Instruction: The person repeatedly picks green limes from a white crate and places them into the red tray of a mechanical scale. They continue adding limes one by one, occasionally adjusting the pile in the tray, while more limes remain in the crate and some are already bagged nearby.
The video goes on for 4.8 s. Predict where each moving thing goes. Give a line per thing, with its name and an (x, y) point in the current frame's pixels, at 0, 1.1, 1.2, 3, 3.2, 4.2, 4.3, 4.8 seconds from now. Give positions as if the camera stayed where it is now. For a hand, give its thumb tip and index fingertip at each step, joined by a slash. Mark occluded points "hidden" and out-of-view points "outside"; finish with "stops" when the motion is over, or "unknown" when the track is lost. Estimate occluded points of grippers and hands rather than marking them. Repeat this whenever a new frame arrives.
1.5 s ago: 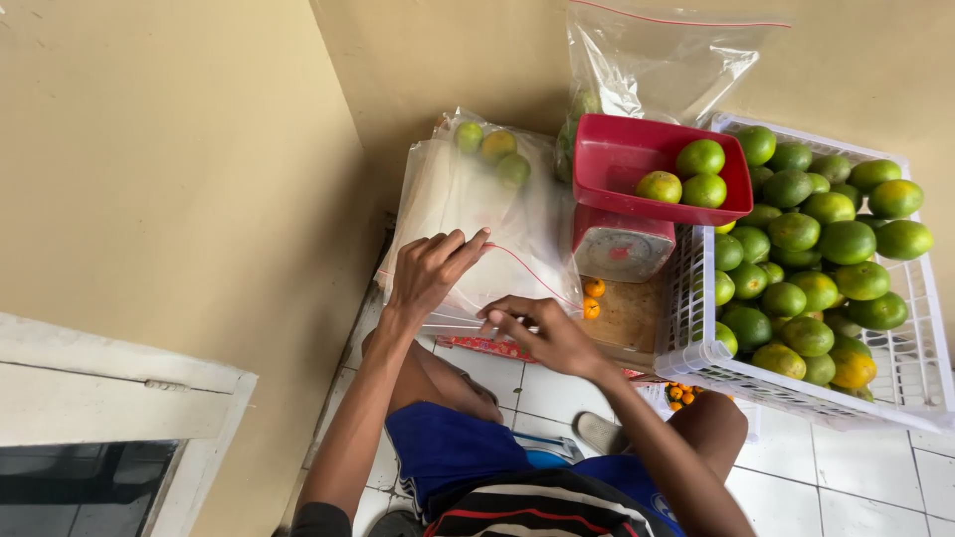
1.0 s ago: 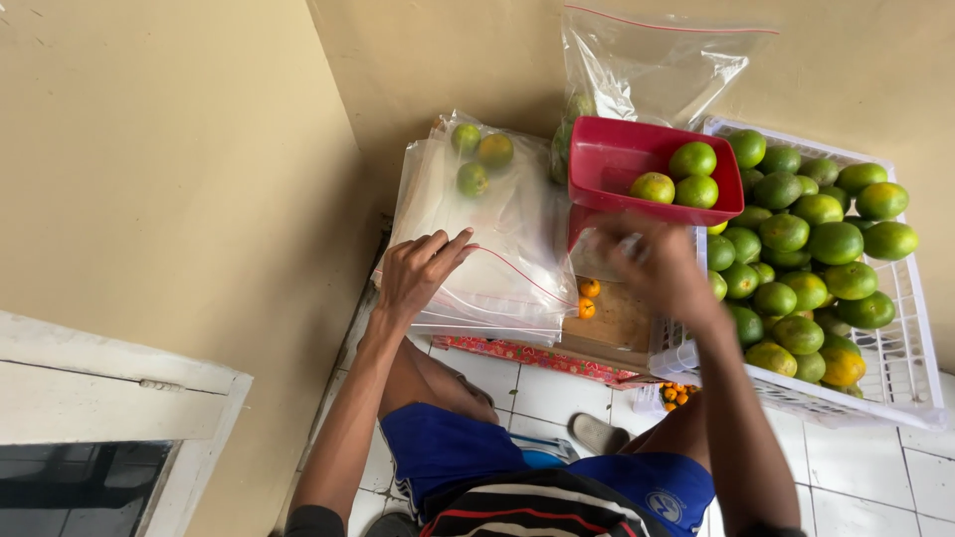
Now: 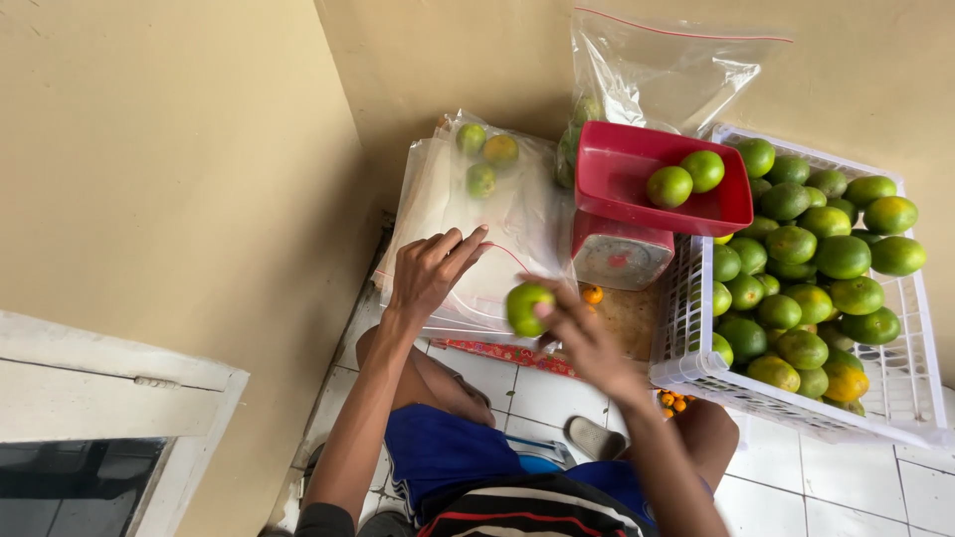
yellow-green lime: (528, 309) (513, 179) stops
green lime: (703, 170) (703, 170) (703, 170) (703, 170) (703, 170) (532, 156) (534, 157) (541, 158)
left hand: (485, 245)/(487, 230) (490, 248)/(493, 237) (492, 249)/(493, 237) (501, 244)/(507, 228) (494, 247)/(502, 231) (495, 249)/(503, 236) (494, 247)/(501, 234) (493, 242)/(489, 225)
right hand: (544, 305)/(526, 276) (576, 275)/(562, 262) (618, 229)/(610, 211) (494, 270)/(496, 253) (499, 247)/(503, 235) (498, 178)/(525, 160) (494, 191)/(519, 174) (511, 310)/(515, 297)

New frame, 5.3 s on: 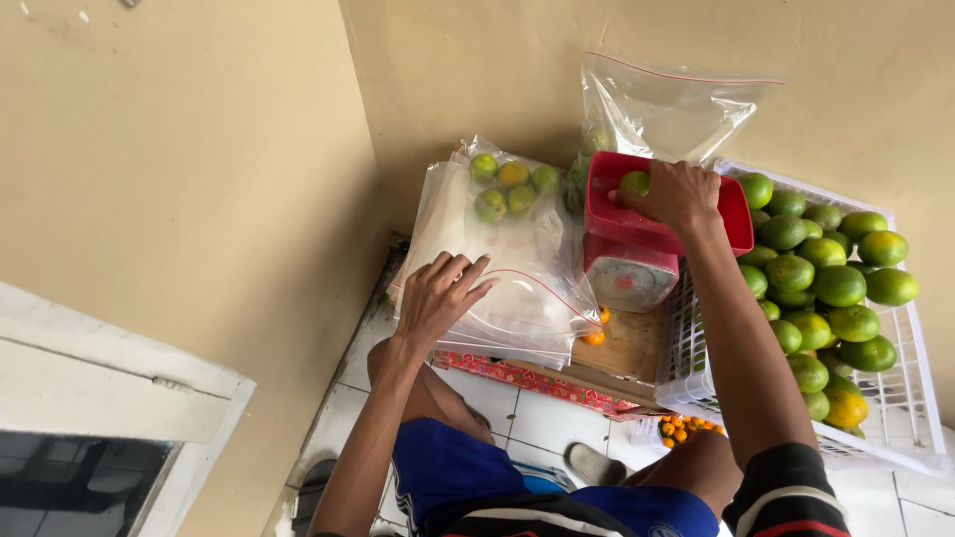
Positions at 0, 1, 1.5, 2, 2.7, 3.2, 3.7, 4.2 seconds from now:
green lime: (636, 186) (552, 230) (552, 220) (559, 227) (559, 227) (559, 227) hidden hidden
clear zip bag with red seal: (504, 243) (505, 247) (503, 246) (508, 252) (503, 255) (504, 259) (514, 261) (514, 261)
left hand: (493, 279)/(487, 263) (501, 267)/(509, 252) (501, 270)/(510, 256) (506, 293)/(502, 271) (433, 309)/(438, 292) (434, 325)/(435, 287) (489, 308)/(494, 284) (733, 379)/(762, 357)
right hand: (612, 199)/(655, 188) (545, 251)/(527, 247) (531, 239)/(551, 228) (498, 325)/(518, 305) (539, 406)/(549, 354) (634, 438)/(640, 397) (841, 437)/(861, 407) (798, 416)/(820, 404)

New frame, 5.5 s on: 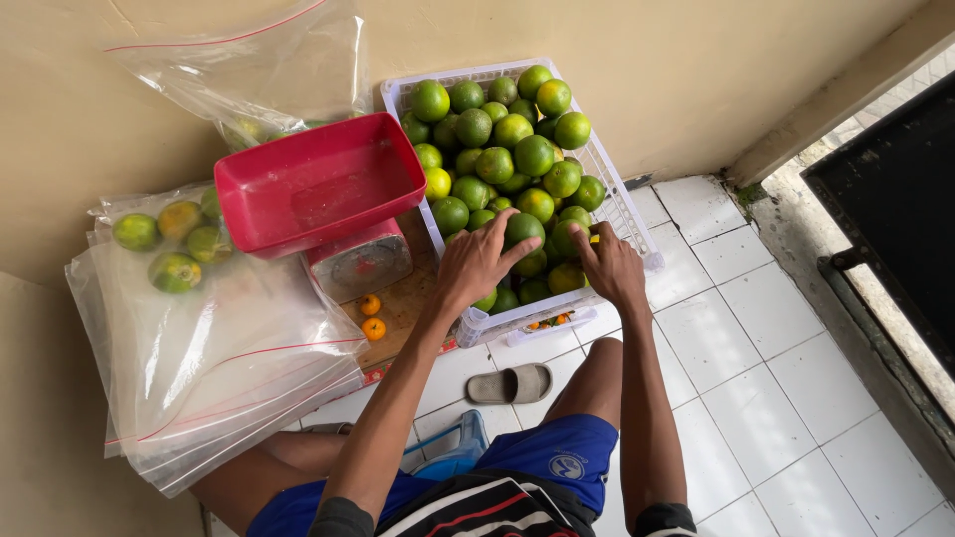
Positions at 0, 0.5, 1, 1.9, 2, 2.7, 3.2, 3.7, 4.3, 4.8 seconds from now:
large dark green lime: (524, 231) (505, 222) (507, 211) (506, 232) (504, 225) (506, 218) (511, 223) (511, 234) (505, 218) (511, 232)
small green lime: (570, 236) (601, 214) (571, 217) (588, 228) (589, 229) (587, 215) (585, 219) (590, 230) (582, 216) (577, 221)
left hand: (536, 239)/(514, 213) (509, 215)/(498, 216) (521, 230)/(502, 182) (502, 217)/(504, 217) (505, 216)/(505, 205) (516, 243)/(505, 184) (511, 225)/(502, 205) (496, 219)/(510, 219) (515, 242)/(502, 180) (533, 253)/(511, 202)
right hand: (574, 229)/(589, 241) (622, 199)/(602, 204) (552, 224)/(594, 204) (623, 211)/(572, 254) (622, 212)/(575, 255) (569, 232)/(613, 215) (580, 219)/(597, 204) (619, 220)/(583, 254) (565, 234)/(608, 210) (560, 223)/(598, 201)

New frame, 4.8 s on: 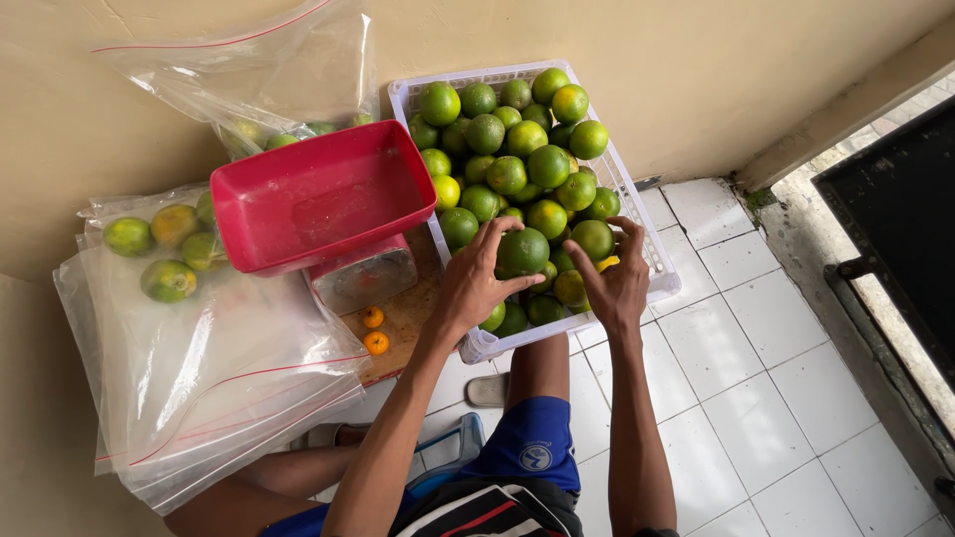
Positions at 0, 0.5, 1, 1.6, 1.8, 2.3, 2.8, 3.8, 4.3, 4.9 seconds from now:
large dark green lime: (522, 252) (519, 248) (525, 253) (528, 257) (527, 255) (535, 252) (530, 251) (252, 162) (277, 195) (285, 190)
small green lime: (591, 240) (603, 247) (583, 241) (576, 249) (571, 250) (568, 250) stops
left hand: (545, 275)/(524, 221) (519, 249)/(517, 230) (535, 282)/(527, 231) (545, 265)/(515, 240) (547, 264)/(516, 236) (546, 272)/(527, 219) (533, 275)/(515, 239) (268, 213)/(262, 130) (279, 226)/(281, 165) (286, 219)/(287, 175)
right hand: (573, 242)/(614, 220) (634, 239)/(602, 222) (565, 255)/(606, 238) (571, 238)/(598, 228) (552, 256)/(589, 231) (562, 247)/(584, 233) (569, 243)/(590, 231) (565, 249)/(582, 240) stops

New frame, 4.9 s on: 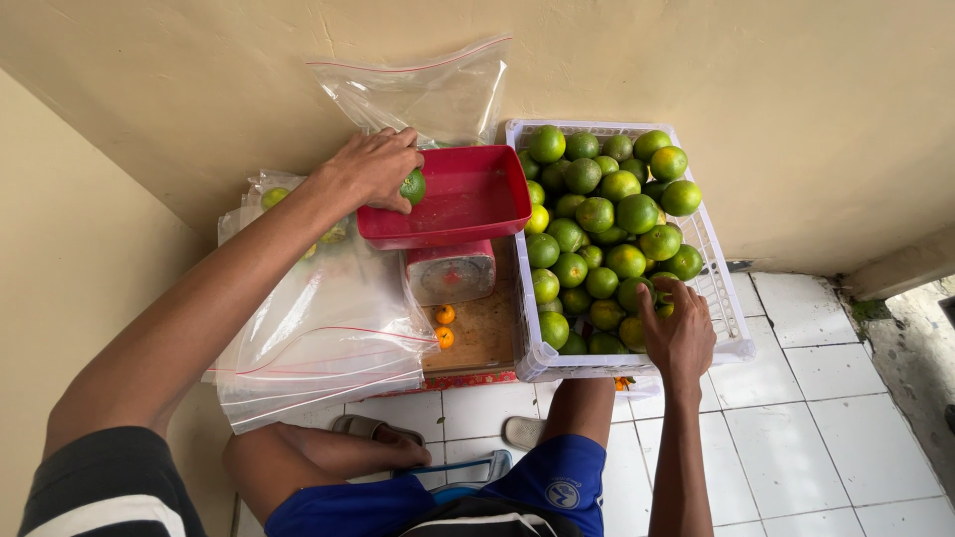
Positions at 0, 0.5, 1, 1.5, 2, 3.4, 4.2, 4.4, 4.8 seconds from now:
dull olive-green lime: (660, 242) (660, 242) (660, 242) (660, 242) (660, 242) (660, 242) (665, 231) (666, 229) (696, 285)
left hand: (402, 209)/(412, 174) (402, 212)/(421, 178) (404, 215)/(425, 178) (411, 210)/(430, 164) (581, 277)/(605, 230) (589, 318)/(617, 284) (605, 248)/(624, 229) (614, 237)/(620, 232) (620, 231)/(624, 224)
right hand: (642, 286)/(655, 285) (644, 285)/(657, 287) (645, 284)/(658, 285) (645, 284)/(658, 284) (653, 260)/(689, 238) (691, 282)/(710, 259) (648, 245)/(647, 206) (664, 263)/(665, 221) (654, 306)/(704, 291)

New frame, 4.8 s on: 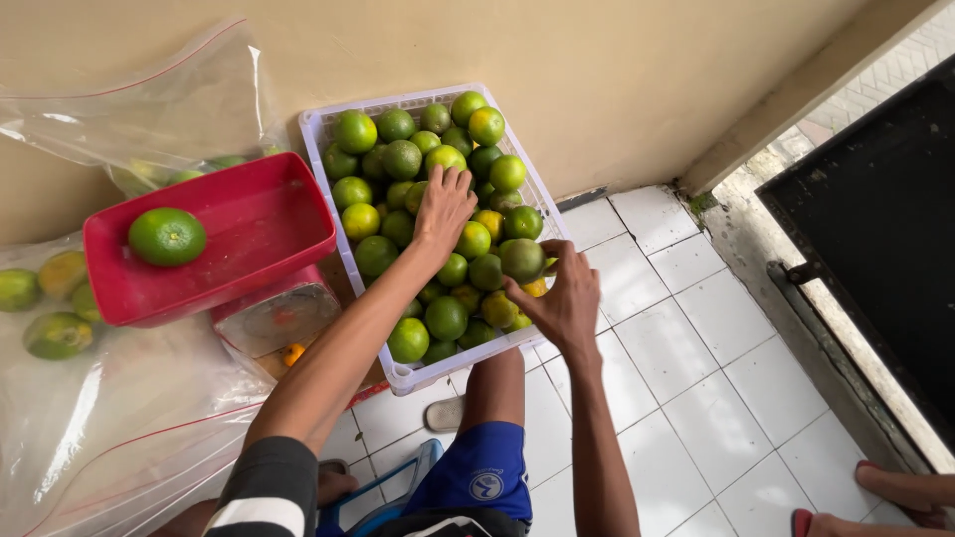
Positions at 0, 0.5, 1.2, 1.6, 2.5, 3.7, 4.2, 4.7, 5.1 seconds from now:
large light green lime: hidden hidden (471, 202) (439, 258) (426, 245) (421, 240) (435, 249) (428, 249) (443, 240)
dull olive-green lime: (522, 260) (526, 257) (544, 259) (499, 267) (487, 257) (478, 253) (486, 254) (480, 263) (482, 255)
left hand: (460, 205)/(463, 195) (455, 216)/(472, 178) (496, 222)/(463, 189) (427, 242)/(447, 232) (405, 230)/(440, 222) (423, 237)/(431, 228) (437, 244)/(451, 229) (397, 232)/(459, 256) (439, 245)/(427, 218)
right hand: (501, 281)/(543, 251) (506, 271)/(545, 250) (565, 248)/(543, 253) (556, 249)/(509, 286) (528, 255)/(539, 220) (489, 263)/(531, 230) (497, 264)/(541, 236) (518, 265)/(535, 245) (493, 265)/(545, 250)

